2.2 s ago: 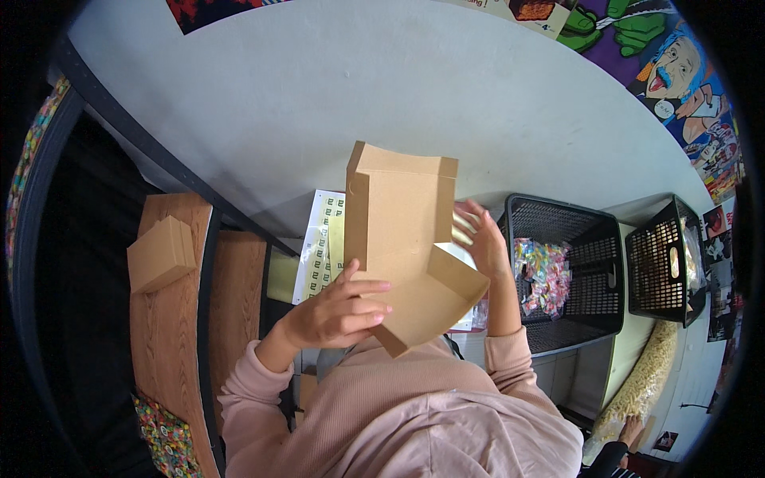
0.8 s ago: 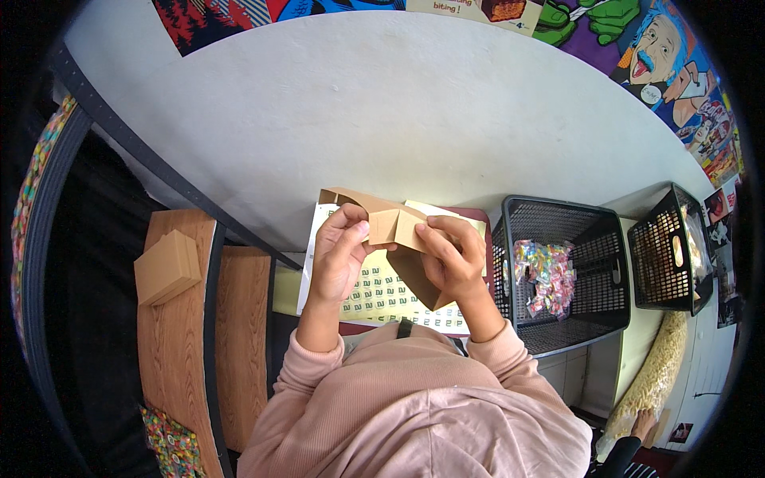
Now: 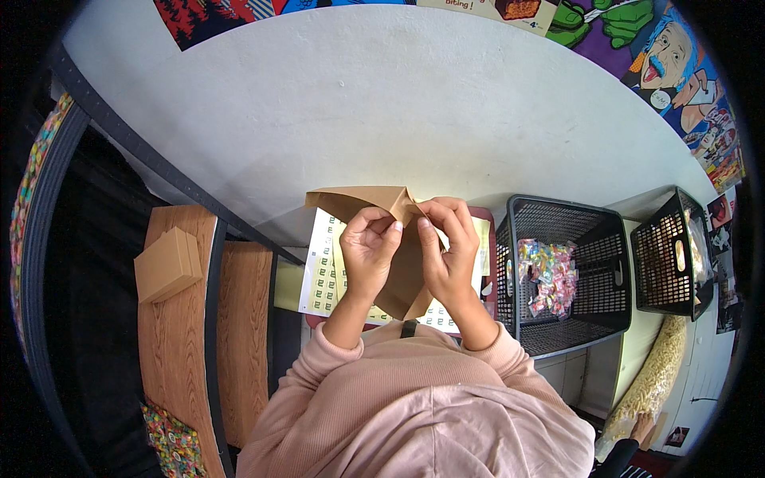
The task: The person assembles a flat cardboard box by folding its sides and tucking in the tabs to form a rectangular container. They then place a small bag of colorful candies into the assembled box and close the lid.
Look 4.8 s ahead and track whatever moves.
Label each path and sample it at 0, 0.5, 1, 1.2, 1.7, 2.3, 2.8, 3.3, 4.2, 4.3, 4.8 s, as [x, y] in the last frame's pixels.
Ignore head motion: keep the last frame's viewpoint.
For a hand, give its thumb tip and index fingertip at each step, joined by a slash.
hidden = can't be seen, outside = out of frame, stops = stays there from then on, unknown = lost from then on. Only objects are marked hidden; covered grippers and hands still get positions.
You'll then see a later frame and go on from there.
left hand: [398, 224]/[392, 216] [396, 220]/[390, 209] [398, 231]/[397, 227] [397, 231]/[397, 226] [406, 234]/[404, 228] [405, 232]/[404, 224] [410, 235]/[409, 221] [408, 233]/[404, 219] [415, 243]/[408, 205] [410, 236]/[404, 205] [402, 232]/[405, 222]
right hand: [422, 220]/[420, 207] [416, 222]/[421, 207] [419, 225]/[429, 214] [419, 227]/[430, 217] [422, 228]/[425, 220] [422, 232]/[422, 220] [425, 228]/[429, 221] [423, 230]/[426, 221] [424, 220]/[430, 211] [426, 219]/[432, 210] [419, 228]/[426, 220]

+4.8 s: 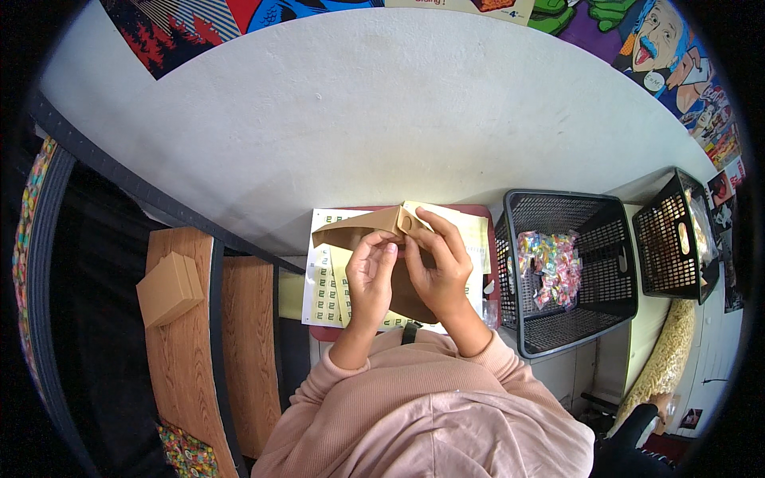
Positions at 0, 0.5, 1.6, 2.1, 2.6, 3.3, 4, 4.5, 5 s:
brown cardboard box: [390, 244] [385, 245] [444, 284] [433, 305] stops
left hand: [392, 245]/[394, 234] [394, 242]/[390, 236] [391, 230]/[391, 218] [379, 245]/[383, 231] [365, 251]/[381, 243] [366, 250]/[382, 250] [374, 258]/[371, 244] [369, 258]/[364, 253] [369, 255]/[365, 250]
right hand: [409, 240]/[415, 232] [404, 239]/[406, 233] [409, 218]/[401, 209] [400, 250]/[399, 245] [396, 256]/[395, 249] [395, 259]/[398, 251] [390, 257]/[387, 246] [386, 248]/[382, 245] [384, 244]/[385, 243]

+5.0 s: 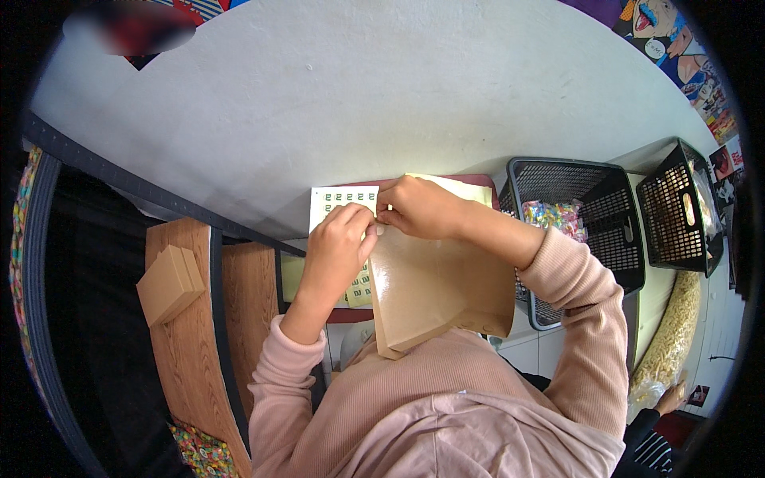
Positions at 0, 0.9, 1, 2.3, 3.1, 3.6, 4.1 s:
left hand: [372, 228]/[368, 224] [368, 229]/[361, 229] [368, 229]/[361, 229] [361, 233]/[367, 219] [360, 231]/[368, 228] [363, 230]/[371, 227] [354, 231]/[368, 221]
right hand: [387, 216]/[388, 215] [390, 229]/[388, 221] [390, 229]/[388, 221] [385, 229]/[383, 219] [385, 235]/[383, 223] [386, 234]/[386, 224] [384, 226]/[384, 218]

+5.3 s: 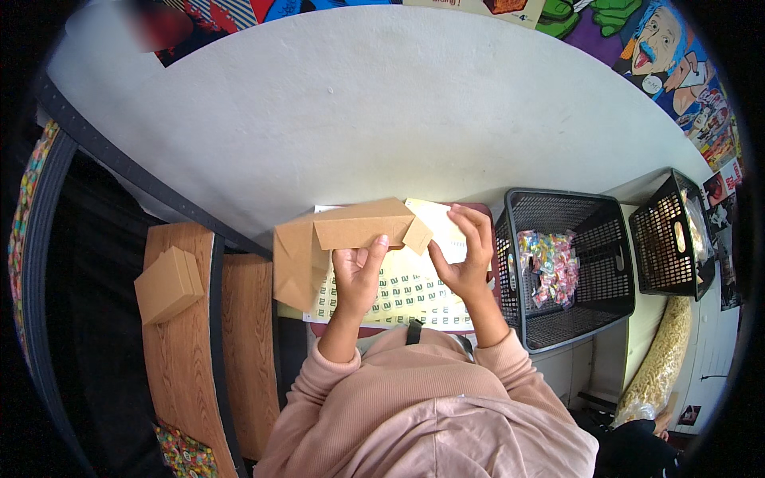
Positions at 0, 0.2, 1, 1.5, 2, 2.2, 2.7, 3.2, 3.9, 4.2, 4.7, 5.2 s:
brown cardboard box: [341, 241] [340, 240] [356, 240] [340, 267] [367, 269] [365, 266] [339, 224] [336, 221] [352, 220] [353, 209] [351, 220] [381, 219]
left hand: [382, 239]/[376, 220] [381, 241]/[370, 221] [376, 236]/[379, 221] [390, 253]/[392, 250] [400, 261]/[400, 252] [405, 267]/[400, 251] [419, 251]/[399, 227] [422, 241]/[413, 229] [417, 243]/[412, 233] [414, 244]/[413, 235] [406, 239]/[408, 231] [402, 235]/[400, 219]
right hand: [441, 234]/[451, 213] [435, 241]/[433, 230] [432, 248]/[430, 240] [416, 267]/[410, 242] [415, 268]/[414, 256] [413, 264]/[413, 256] [439, 238]/[432, 233] [435, 227]/[436, 223] [428, 237]/[434, 229] [426, 239]/[432, 232] [427, 238]/[425, 229] [429, 244]/[436, 231]

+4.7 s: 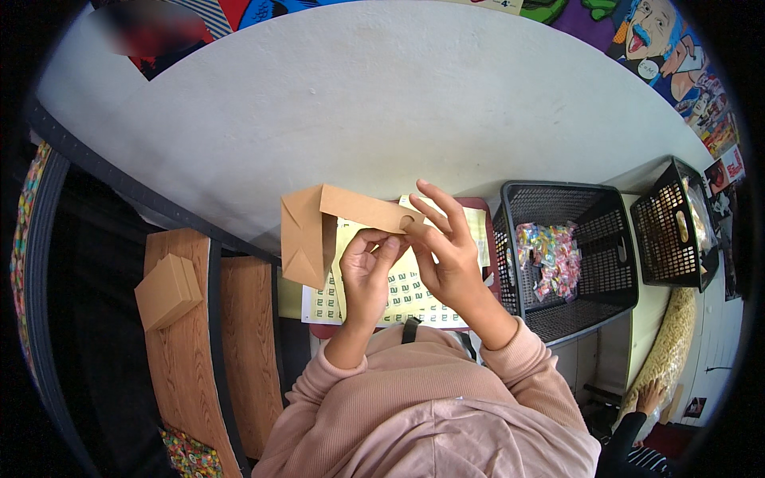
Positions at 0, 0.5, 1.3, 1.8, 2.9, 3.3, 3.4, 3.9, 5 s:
brown cardboard box: [335, 222] [367, 220] [339, 234] [338, 226] [340, 228] [348, 232] [346, 238] [353, 251] [356, 256]
left hand: [392, 240]/[394, 231] [388, 235]/[386, 219] [386, 243]/[380, 228] [381, 240]/[381, 224] [385, 239]/[380, 222] [378, 241]/[377, 227] [379, 242]/[377, 227] [388, 251]/[382, 238] [372, 313]/[321, 278]
right hand: [413, 237]/[410, 229] [417, 244]/[423, 231] [397, 236]/[393, 237] [396, 233]/[389, 231] [395, 233]/[391, 234] [397, 230]/[393, 227] [396, 232]/[392, 228] [401, 241]/[395, 239] [348, 271]/[353, 274]

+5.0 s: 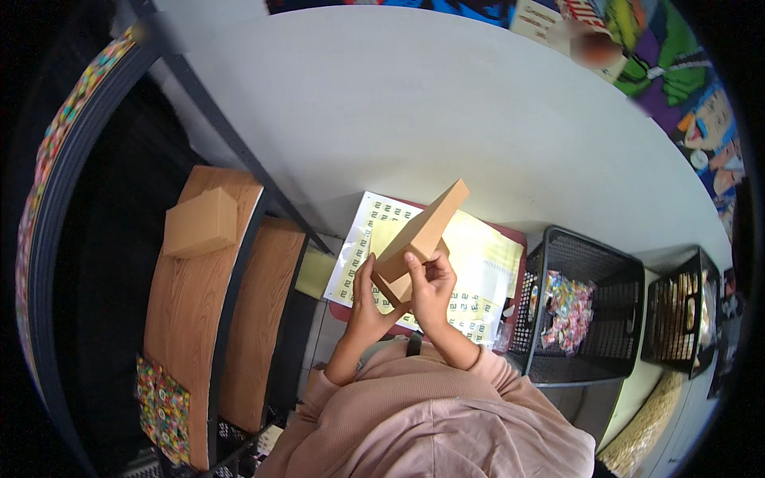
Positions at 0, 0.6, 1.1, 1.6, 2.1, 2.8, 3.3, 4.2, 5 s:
brown cardboard box: [415, 246] [337, 285] [352, 297] [346, 349] [328, 374] [314, 394] [268, 441] [246, 460] [244, 463]
small bag of colorful candies: [173, 400] [173, 400] [173, 400] [173, 400] [173, 400] [173, 400] [173, 400] [211, 446] [239, 451]
left hand: [407, 304]/[371, 257] [300, 311]/[308, 301] [313, 318]/[316, 307] [300, 359]/[297, 349] [286, 387]/[288, 374] [280, 409]/[270, 398] [290, 475]/[284, 465] outside/[270, 470] outside/[268, 468]
right hand: [406, 257]/[410, 261] [369, 281]/[372, 257] [383, 255]/[375, 257] [365, 310]/[362, 308] [355, 343]/[353, 327] [329, 364]/[317, 324] [204, 385]/[203, 367] [214, 447]/[179, 423] [260, 458]/[234, 450]

